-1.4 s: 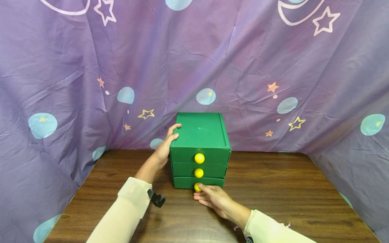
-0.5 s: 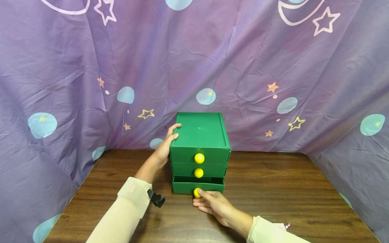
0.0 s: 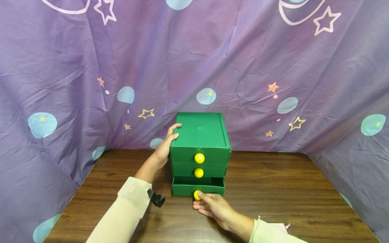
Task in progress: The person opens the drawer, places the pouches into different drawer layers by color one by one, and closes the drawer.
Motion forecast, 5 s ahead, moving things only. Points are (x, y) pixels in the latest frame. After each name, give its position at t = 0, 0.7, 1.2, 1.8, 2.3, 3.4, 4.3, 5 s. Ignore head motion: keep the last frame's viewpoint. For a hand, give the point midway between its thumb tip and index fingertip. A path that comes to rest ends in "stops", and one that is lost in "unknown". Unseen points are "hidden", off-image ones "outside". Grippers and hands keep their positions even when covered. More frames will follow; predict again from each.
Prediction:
green drawer with yellow knob: (198, 187) (198, 189) (198, 191) (198, 192) (199, 194) (199, 198) stops
right hand: (202, 193) (202, 197) (202, 201) (201, 204) (201, 206) (202, 215) (206, 226) (212, 227)

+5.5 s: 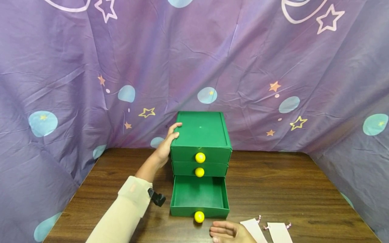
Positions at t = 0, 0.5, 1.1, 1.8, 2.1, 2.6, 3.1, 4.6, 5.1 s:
pink drawstring pouch: (254, 230) (254, 230) (254, 230) (254, 230) (248, 232) (249, 234) (249, 231) (246, 220) (241, 213)
right hand: (217, 227) (226, 228) (241, 221) (245, 224) (245, 227) (244, 229) (246, 225) (242, 210) (235, 203)

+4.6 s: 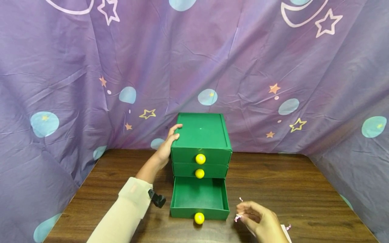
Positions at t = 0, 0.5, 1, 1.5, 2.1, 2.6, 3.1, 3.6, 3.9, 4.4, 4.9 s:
pink drawstring pouch: (247, 221) (242, 214) (233, 207) (225, 203) (217, 199) (210, 198) (202, 196) (196, 195) (196, 196) (195, 200) (195, 200)
right hand: (242, 211) (236, 204) (227, 197) (221, 194) (214, 191) (207, 190) (200, 189) (195, 188) stops

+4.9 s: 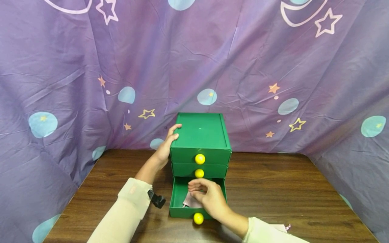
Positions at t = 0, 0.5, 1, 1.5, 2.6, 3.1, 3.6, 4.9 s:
right hand: (195, 188) (196, 187) (199, 187) (205, 188) (220, 188) (231, 188) (241, 191) (268, 205)

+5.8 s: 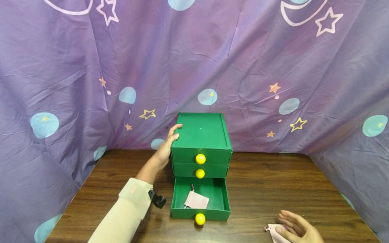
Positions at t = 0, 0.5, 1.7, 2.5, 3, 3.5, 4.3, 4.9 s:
pink drawstring pouch: (278, 234) (278, 234) (280, 237) (279, 233) (277, 231) (274, 228) (269, 222) (263, 219)
right hand: (282, 217) (282, 222) (281, 229) (279, 223) (277, 220) (273, 216) (269, 210) (263, 207)

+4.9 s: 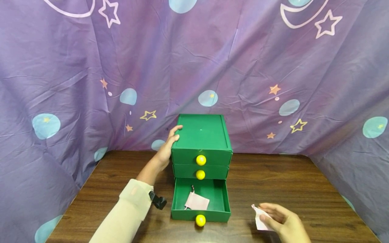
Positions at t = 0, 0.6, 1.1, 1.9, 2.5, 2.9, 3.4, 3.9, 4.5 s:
pink drawstring pouch: (263, 219) (256, 216) (249, 213) (237, 206) (227, 201) (223, 200) (217, 199) (214, 200) (210, 203)
right hand: (263, 209) (257, 205) (250, 201) (239, 196) (228, 192) (224, 190) (219, 190) stops

